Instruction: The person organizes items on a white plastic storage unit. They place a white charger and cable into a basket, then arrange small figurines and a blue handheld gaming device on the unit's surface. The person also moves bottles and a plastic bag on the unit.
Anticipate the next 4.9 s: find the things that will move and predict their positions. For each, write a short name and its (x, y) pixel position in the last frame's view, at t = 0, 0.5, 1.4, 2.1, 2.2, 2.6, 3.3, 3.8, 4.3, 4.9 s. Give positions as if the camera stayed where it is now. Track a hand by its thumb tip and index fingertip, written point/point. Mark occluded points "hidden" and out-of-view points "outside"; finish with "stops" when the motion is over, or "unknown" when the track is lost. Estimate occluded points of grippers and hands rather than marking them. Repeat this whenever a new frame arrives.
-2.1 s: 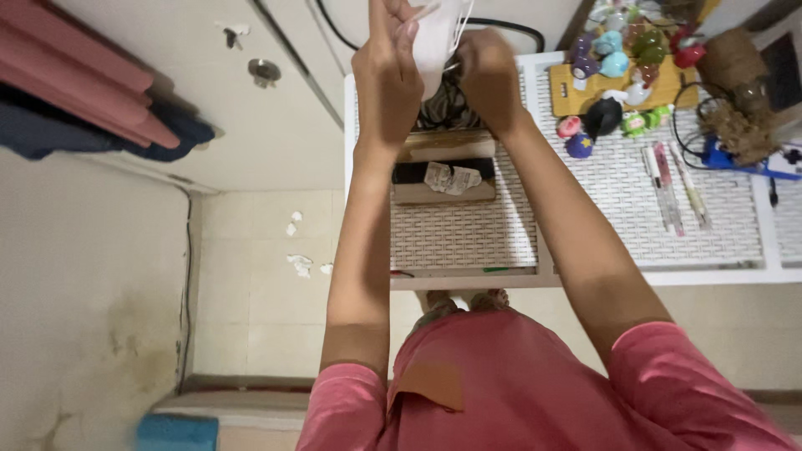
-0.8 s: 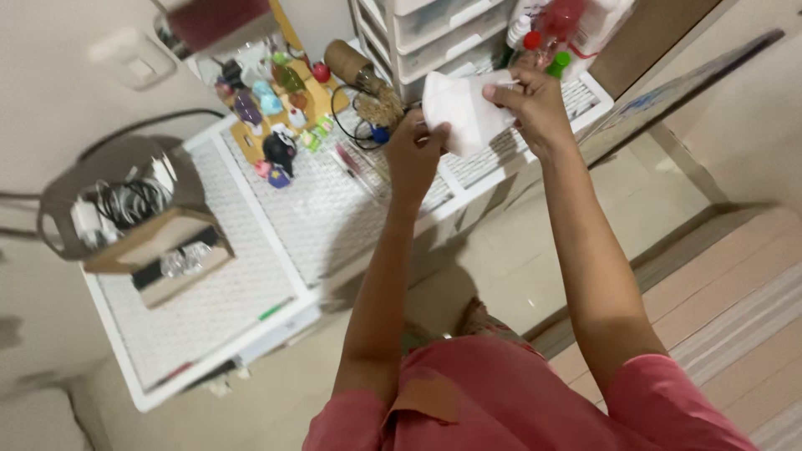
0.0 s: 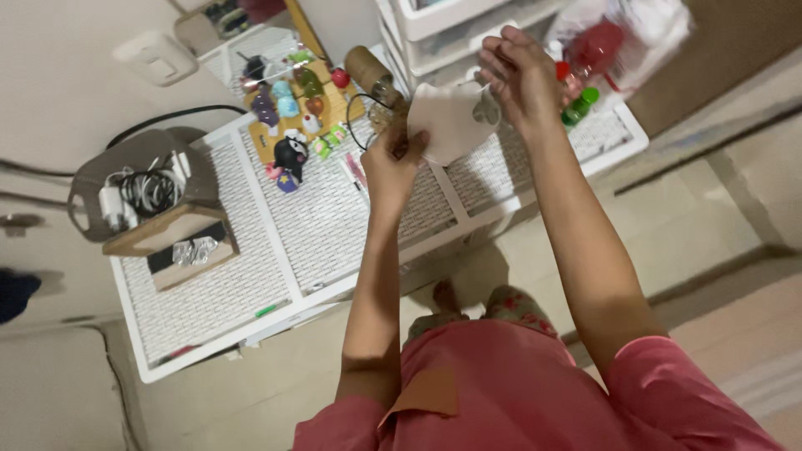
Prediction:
white face mask: (449, 121) (447, 54) (449, 104) (459, 163) (460, 156) (483, 148) (485, 146) (487, 169) (488, 169) (522, 152)
pink bottle with round cap: (591, 53) (591, 53) (591, 53) (591, 53) (591, 53) (591, 53) (577, 54) (650, 55) (616, 73) (646, 64)
small bottle with red cap: (560, 73) (560, 73) (560, 73) (560, 73) (560, 73) (560, 73) (560, 73) (527, 85) (530, 84) (582, 59)
small bottle with green cap: (579, 106) (579, 106) (579, 106) (579, 106) (579, 106) (579, 106) (579, 106) (579, 106) (579, 106) (596, 74)
plastic bag of white cotton pads: (633, 31) (633, 31) (633, 31) (594, 24) (592, 22) (592, 18) outside stops
left hand: (423, 134)/(418, 129) (424, 78)/(420, 71) (420, 110)/(418, 90) (434, 156)/(440, 133) (435, 157)/(451, 119) (454, 146)/(476, 109) (492, 112)/(482, 116) (518, 141)/(499, 82) (515, 122)/(506, 96) (558, 83)/(549, 84)
right hand: (507, 47)/(504, 32) (495, 43)/(470, 36) (570, 21)/(563, 9) (573, 26)/(562, 8) (574, 20)/(563, 5) (556, 15)/(556, 8) (555, 73)/(562, 41) (636, 80)/(644, 44) (598, 95)/(611, 58) (576, 97)/(579, 77)

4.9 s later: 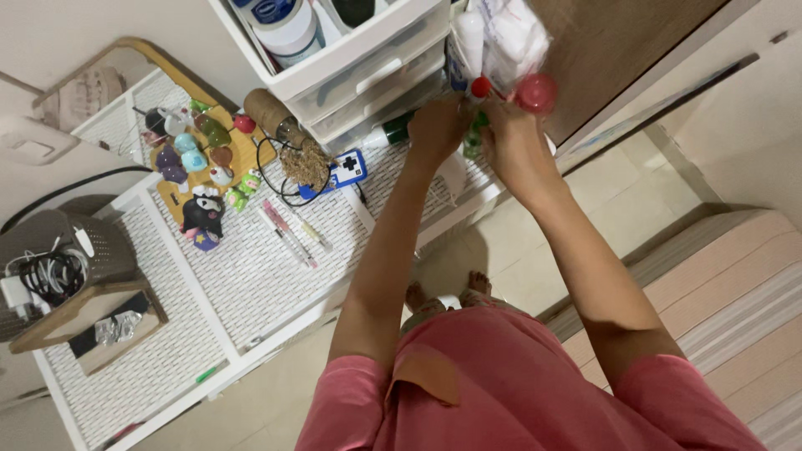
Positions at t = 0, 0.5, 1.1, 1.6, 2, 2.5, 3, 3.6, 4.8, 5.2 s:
white face mask: (451, 175) (427, 187) (371, 190) (389, 158) (391, 158) (399, 169) (418, 205) (413, 198) (392, 217) (380, 237)
small bottle with green cap: (476, 133) (480, 111) stops
dark green spray bottle with white top: (393, 130) (392, 132) (391, 133) (443, 123) (413, 45) (418, 54) hidden hidden (404, 22) (457, 149)
translucent plastic drawer: (373, 69) (373, 69) (373, 69) (373, 69) (373, 69) (358, 88) (400, 76) (399, 77) (398, 91) (407, 111)
left hand: (472, 103)/(465, 104) (449, 132)/(435, 117) (364, 127)/(356, 114) (375, 112)/(377, 95) (375, 114)/(376, 88) (389, 111)/(379, 79) (432, 119)/(425, 92) (413, 111)/(386, 80) (386, 122)/(356, 90) (408, 153)/(387, 132)
right hand: (482, 129)/(480, 110) (491, 109)/(489, 86) (395, 144)/(387, 129) (442, 131)/(449, 94) (435, 45)/(447, 6) (432, 53)/(438, 1) outside outside (434, 26)/outside (463, 153)/(448, 117)

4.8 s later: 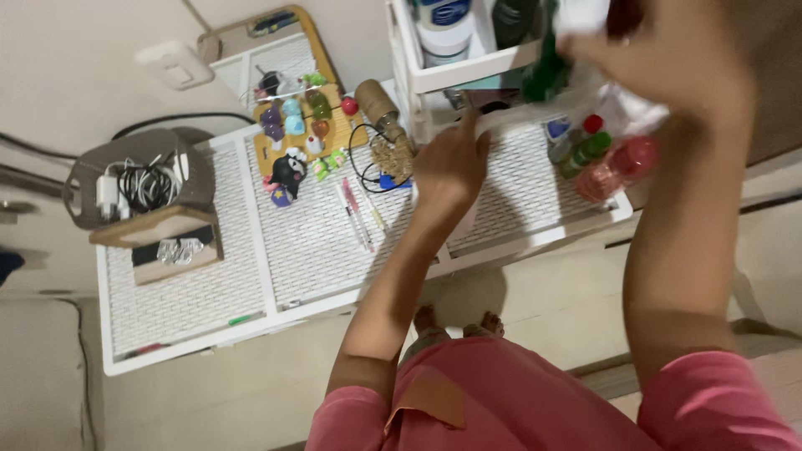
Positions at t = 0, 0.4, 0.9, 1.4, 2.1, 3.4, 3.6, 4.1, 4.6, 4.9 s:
white face mask: (464, 223) (455, 236) (491, 104) (479, 106) (466, 99) hidden hidden hidden hidden hidden
dark green spray bottle with white top: (559, 53) (552, 177) (516, 213) (506, 210) (499, 203) hidden hidden (535, 154) stops
translucent plastic drawer: (508, 113) (516, 132) (519, 127) (519, 127) (514, 126) (477, 105) stops
left hand: (488, 136)/(469, 101) (506, 169)/(490, 145) (465, 44)/(441, 43) (447, 114)/(444, 86) (507, 146)/(486, 123) (531, 140)/(534, 102) (525, 138)/(533, 103) (437, 162)/(444, 146) (323, 220)/(318, 200) (340, 233)/(312, 221)
right hand: (577, 63)/(594, 23) (554, 185)/(550, 148) (523, 224)/(519, 186) (510, 220)/(511, 162) (504, 209)/(509, 150) (538, 112)/(533, 98) (539, 117)/(532, 98) (447, 160)/(442, 142) (369, 198)/(359, 188) (352, 226)/(357, 214)

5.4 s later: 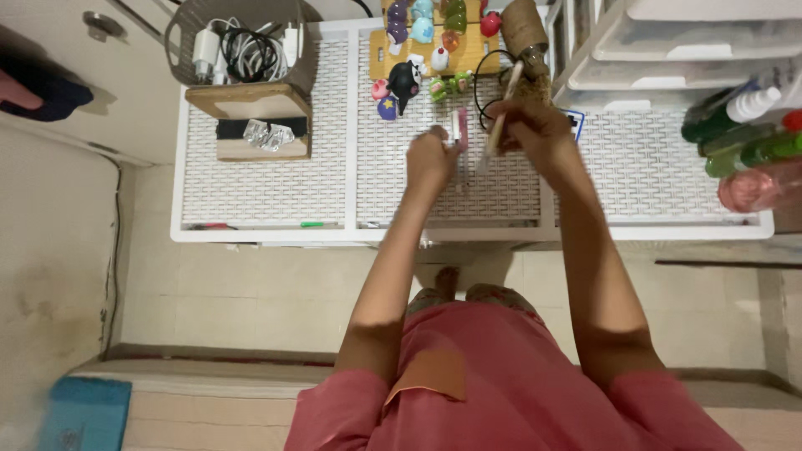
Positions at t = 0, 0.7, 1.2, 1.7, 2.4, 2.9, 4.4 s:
bunch of pens: (470, 140) (466, 151) (462, 145) (462, 139) (412, 169) (329, 242) (343, 234)
left hand: (462, 150)/(444, 142) (447, 155)/(450, 146) (449, 147)/(450, 143) (451, 140)/(452, 144) (402, 181)/(406, 169) (313, 260)/(316, 250) (322, 235)/(329, 231)
right hand: (503, 129)/(495, 112) (456, 153)/(482, 158) (458, 156)/(473, 155) (448, 147)/(470, 152) (401, 198)/(405, 190) (319, 271)/(315, 259) (322, 230)/(326, 226)

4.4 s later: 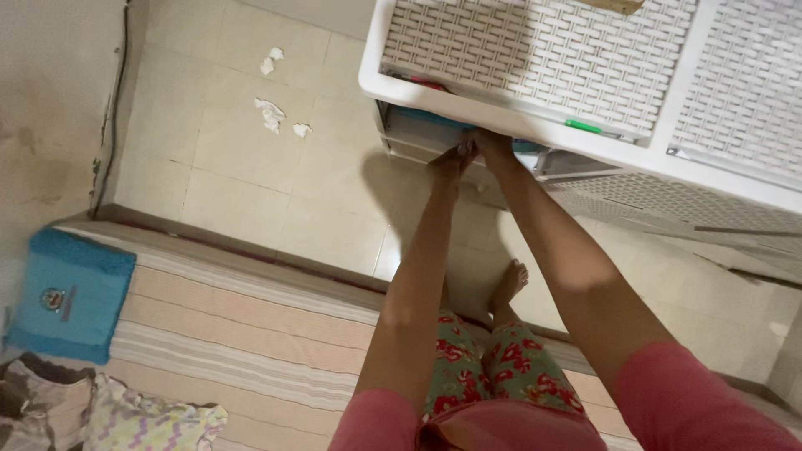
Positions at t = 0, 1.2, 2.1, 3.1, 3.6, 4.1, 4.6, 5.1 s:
silver foil blister pack: outside outside outside outside outside outside outside (464, 152)
left hand: (461, 141)/(465, 139) (463, 144)/(462, 132) (516, 216)/(520, 176) (565, 53)/outside (582, 37)/outside outside outside (455, 153)/(448, 147)
right hand: (461, 135)/(466, 131) (468, 145)/(465, 129) (525, 218)/(533, 172) outside unknown

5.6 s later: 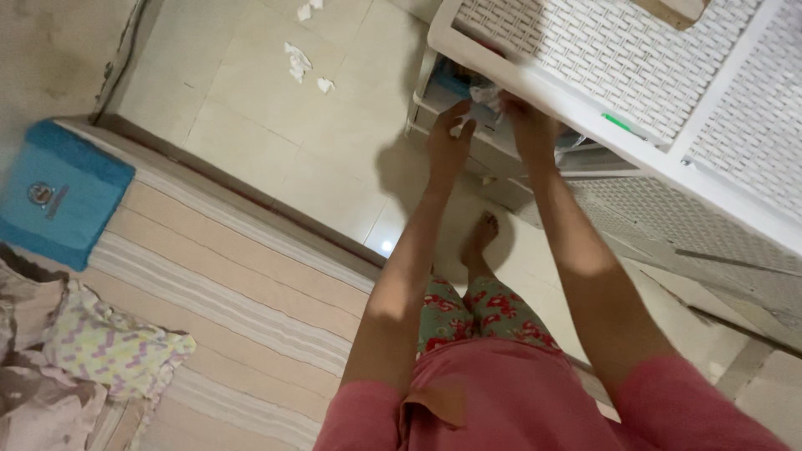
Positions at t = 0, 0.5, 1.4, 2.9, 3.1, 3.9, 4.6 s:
silver foil blister pack: (484, 98) (489, 74) hidden hidden hidden hidden hidden
left hand: (471, 124)/(465, 104) (462, 134)/(463, 108) (681, 157)/(751, 97) outside outside outside outside
right hand: (510, 108)/(511, 92) (525, 73)/(529, 52) (694, 168)/(795, 113) outside outside outside outside

